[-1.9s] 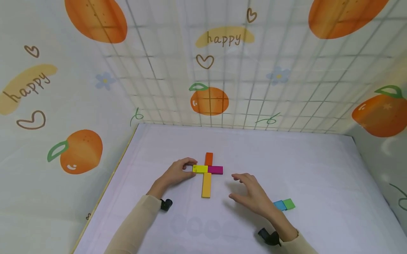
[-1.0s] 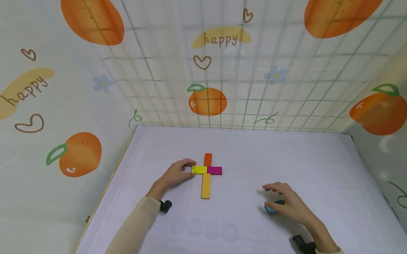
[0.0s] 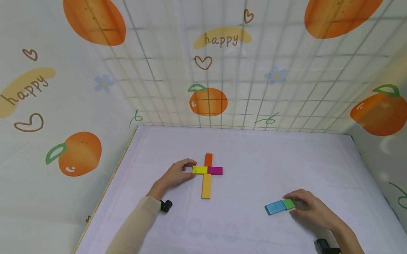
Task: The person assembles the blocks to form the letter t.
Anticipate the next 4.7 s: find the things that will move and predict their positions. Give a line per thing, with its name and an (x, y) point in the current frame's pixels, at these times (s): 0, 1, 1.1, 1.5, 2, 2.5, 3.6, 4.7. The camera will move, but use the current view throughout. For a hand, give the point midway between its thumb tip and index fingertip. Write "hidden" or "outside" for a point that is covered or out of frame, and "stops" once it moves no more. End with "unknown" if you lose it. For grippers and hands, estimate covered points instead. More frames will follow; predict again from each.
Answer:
green square block: (289, 204) (289, 204) (290, 203) (287, 198) (270, 196) (254, 194) (219, 199) (211, 204)
right hand: (285, 203) (285, 203) (285, 202) (283, 197) (267, 195) (251, 195) (216, 200) (208, 205)

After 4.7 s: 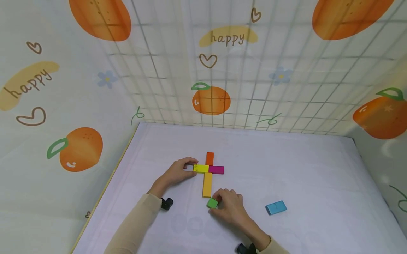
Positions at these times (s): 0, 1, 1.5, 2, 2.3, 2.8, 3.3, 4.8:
right hand: (210, 204) (209, 204) (209, 204) (215, 202) (226, 199) (246, 196) (263, 197) (275, 206)

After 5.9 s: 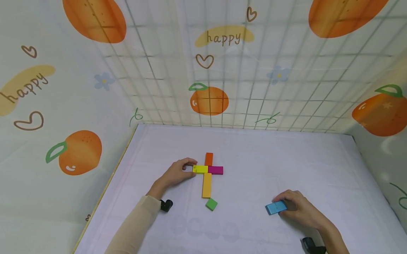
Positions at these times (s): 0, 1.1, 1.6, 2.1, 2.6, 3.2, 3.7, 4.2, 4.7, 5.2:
blue rectangular block: (276, 207) (263, 204) (252, 201) (242, 198) (235, 199) (228, 204) (227, 207) stops
right hand: (275, 207) (262, 204) (252, 202) (242, 199) (235, 200) (228, 205) (226, 208) stops

